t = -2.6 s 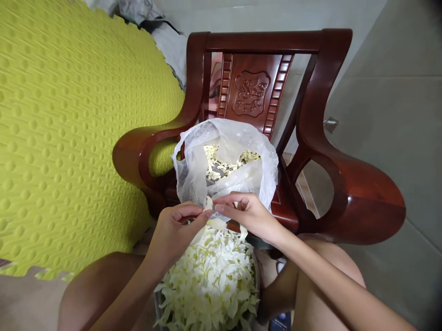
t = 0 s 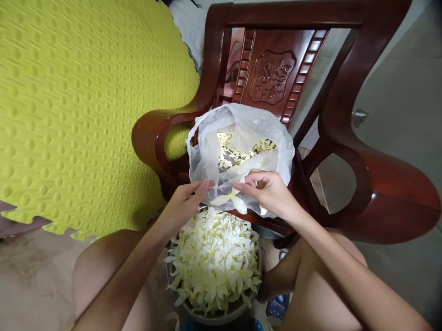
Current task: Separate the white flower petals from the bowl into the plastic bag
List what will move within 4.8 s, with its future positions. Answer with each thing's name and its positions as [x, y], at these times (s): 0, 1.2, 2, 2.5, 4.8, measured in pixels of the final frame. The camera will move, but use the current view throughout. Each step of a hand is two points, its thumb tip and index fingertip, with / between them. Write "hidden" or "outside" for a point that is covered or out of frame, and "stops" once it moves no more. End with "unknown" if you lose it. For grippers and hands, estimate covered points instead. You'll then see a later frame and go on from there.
white flower petals: [233, 198] [220, 194] [251, 183] [271, 183] hidden
right hand: [234, 184]/[245, 193] [233, 204]/[228, 189] [259, 185]/[263, 188] [270, 172]/[270, 181] unknown

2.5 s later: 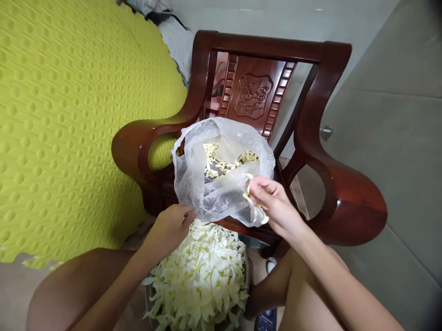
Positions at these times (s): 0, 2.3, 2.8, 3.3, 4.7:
white flower with yellow center: hidden [217, 218] [212, 223] hidden [233, 245]
left hand: [198, 211]/[199, 218] [227, 220]/[220, 231] [221, 224]/[217, 225] unknown

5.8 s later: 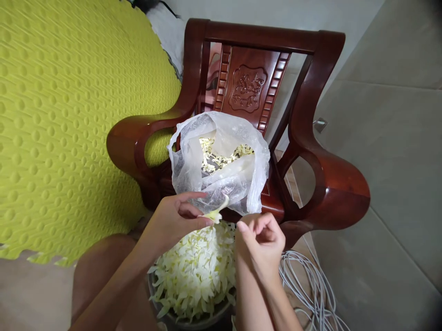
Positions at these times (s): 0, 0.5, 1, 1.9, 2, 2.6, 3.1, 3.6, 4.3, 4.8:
white flower with yellow center: [216, 213] [225, 222] [229, 216] [218, 212] [226, 235] hidden hidden hidden hidden hidden
white flower with yellow center: hidden hidden hidden hidden hidden hidden hidden [219, 225] [220, 241] [218, 261]
left hand: [216, 221]/[209, 200] [216, 212]/[210, 210] [208, 210]/[206, 207] [194, 197]/[194, 199] [178, 186]/[176, 186] [190, 200]/[189, 197] [203, 197]/[203, 190] [209, 216]/[216, 212] [228, 238]/[216, 247] [233, 266]/[223, 272]
right hand: [235, 222]/[248, 229] [237, 229]/[251, 228] [243, 218]/[249, 203] [239, 217]/[245, 215] [228, 220]/[234, 214] [206, 167]/[208, 162] [208, 185]/[214, 199] [212, 198]/[224, 216] [211, 224]/[222, 223] [204, 237]/[222, 244]

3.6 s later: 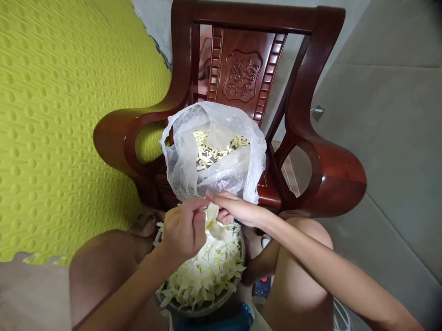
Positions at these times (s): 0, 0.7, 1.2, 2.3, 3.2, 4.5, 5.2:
white flower with yellow center: [212, 219] [215, 234] [213, 254] hidden hidden hidden hidden
left hand: [200, 211]/[208, 206] [222, 231]/[211, 241] [228, 259]/[219, 264] [209, 231]/[209, 229] [194, 236]/[197, 241] [204, 214]/[206, 223] [206, 215]/[197, 214]
right hand: [204, 192]/[218, 209] [204, 218]/[217, 217] [198, 231]/[217, 238] [199, 218]/[215, 216] [196, 215]/[218, 228] [203, 215]/[212, 211] [203, 196]/[210, 205]

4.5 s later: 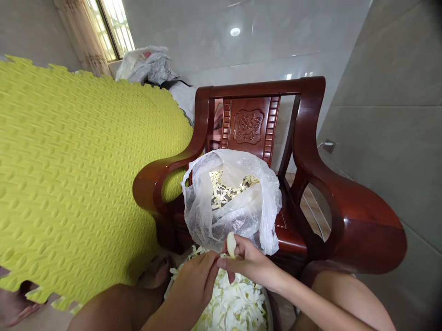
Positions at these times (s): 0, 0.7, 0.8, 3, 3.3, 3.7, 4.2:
white flower petals: [231, 246] [227, 245] [226, 246] [221, 237] [219, 223] [218, 221] [205, 208]
left hand: [218, 260]/[221, 271] [220, 260]/[212, 259] [226, 269]/[216, 267] [221, 249]/[222, 241] [219, 229]/[219, 218] [216, 222]/[215, 217] [188, 206]/[190, 204]
right hand: [216, 261]/[225, 257] [217, 239]/[225, 250] [217, 243]/[221, 250] [214, 219]/[213, 237] [212, 213]/[214, 223] [209, 213]/[224, 217] [220, 194]/[219, 201]

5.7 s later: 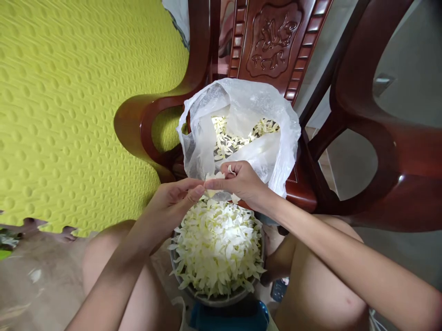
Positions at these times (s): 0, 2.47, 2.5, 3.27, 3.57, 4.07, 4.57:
white flower petals: [215, 181] [220, 192] [222, 192] [271, 160] [227, 204] [210, 201] [235, 174]
right hand: [204, 185]/[232, 182] [226, 184]/[225, 190] [227, 186]/[224, 191] [278, 151]/[284, 167] [221, 207]/[228, 212] [205, 200]/[206, 196] [237, 161]/[246, 176]

